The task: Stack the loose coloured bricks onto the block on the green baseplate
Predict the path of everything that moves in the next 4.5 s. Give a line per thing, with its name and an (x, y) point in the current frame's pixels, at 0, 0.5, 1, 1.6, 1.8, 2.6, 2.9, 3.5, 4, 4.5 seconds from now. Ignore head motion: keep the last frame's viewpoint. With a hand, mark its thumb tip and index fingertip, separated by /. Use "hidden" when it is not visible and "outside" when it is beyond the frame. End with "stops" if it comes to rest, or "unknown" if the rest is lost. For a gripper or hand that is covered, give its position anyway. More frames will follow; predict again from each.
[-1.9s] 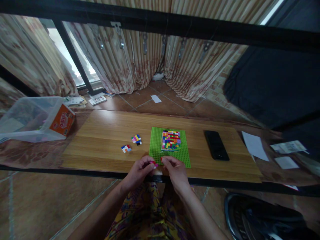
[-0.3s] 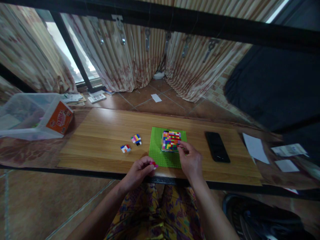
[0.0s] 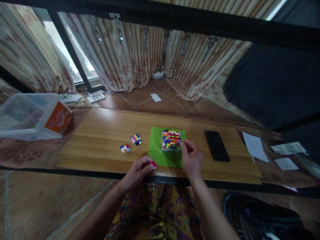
small purple brick: hidden hidden (155, 165) (157, 165) (171, 157) (179, 141) stops
right hand: (182, 143)/(182, 142) (178, 143)/(180, 143) (169, 157)/(166, 157) (160, 164)/(157, 168) (173, 157)/(170, 160) (180, 143)/(179, 146) (179, 143)/(179, 146) (179, 143)/(178, 146) (181, 142)/(181, 142) (178, 141)/(179, 141)

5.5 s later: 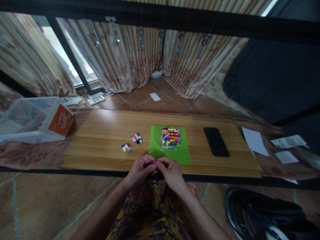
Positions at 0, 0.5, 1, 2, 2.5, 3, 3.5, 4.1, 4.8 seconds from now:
small red brick: (155, 161) (174, 153) (182, 143) (178, 140) (179, 141) hidden hidden hidden hidden
small white brick: (156, 164) (156, 164) (157, 164) (156, 163) (156, 164) (156, 163) (156, 163) (159, 164) (178, 141)
right hand: (156, 162)/(155, 165) (174, 153)/(172, 156) (182, 142)/(181, 146) (178, 140)/(181, 143) (179, 140)/(182, 144) (185, 150)/(186, 154) (158, 165)/(158, 164) (160, 165)/(159, 167) (180, 141)/(177, 144)

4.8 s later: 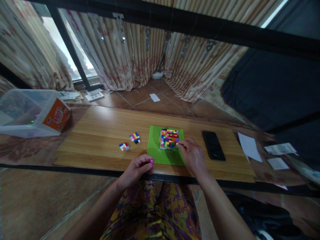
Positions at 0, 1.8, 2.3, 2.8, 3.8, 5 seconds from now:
small pink brick: (151, 161) (152, 161) (158, 169) (164, 145) (163, 144) hidden
left hand: (153, 165)/(153, 164) (154, 165)/(155, 163) (159, 167)/(159, 163) (159, 150)/(159, 147) (161, 156)/(164, 144) (126, 152)/(123, 143)

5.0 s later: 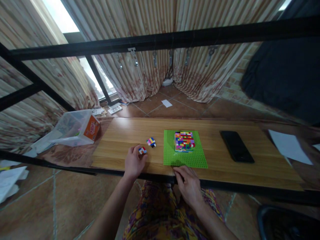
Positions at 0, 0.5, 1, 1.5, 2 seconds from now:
white, blue and red brick cluster: (142, 151) (152, 153) (169, 160) (171, 161) (152, 150)
left hand: (144, 155)/(141, 147) (154, 156)/(154, 152) (166, 158)/(172, 159) (174, 163)/(175, 162) (153, 152)/(154, 148)
right hand: (177, 172)/(173, 171) (177, 169)/(172, 168) (173, 162)/(170, 155) (174, 161)/(171, 157) (174, 159)/(173, 160)

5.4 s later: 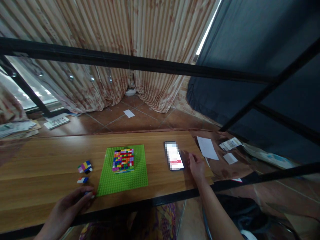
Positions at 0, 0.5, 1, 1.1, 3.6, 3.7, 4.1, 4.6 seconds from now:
right hand: (190, 153)/(187, 155) (191, 154)/(190, 156) (184, 164)/(180, 161) (182, 164)/(178, 161) (171, 152)/(169, 149) (176, 153)/(173, 148) (183, 159)/(181, 155) (183, 159)/(181, 155)

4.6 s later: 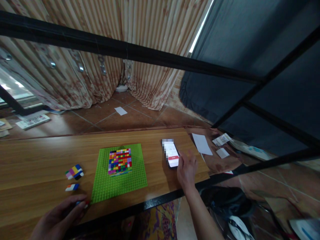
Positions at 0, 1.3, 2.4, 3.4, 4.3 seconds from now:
red, light blue and white brick piece: (83, 203) outside outside outside outside
left hand: (87, 207)/(86, 201) outside outside outside outside
right hand: (181, 157)/(179, 153) outside outside (118, 175)/(114, 174) (117, 174)/(115, 174)

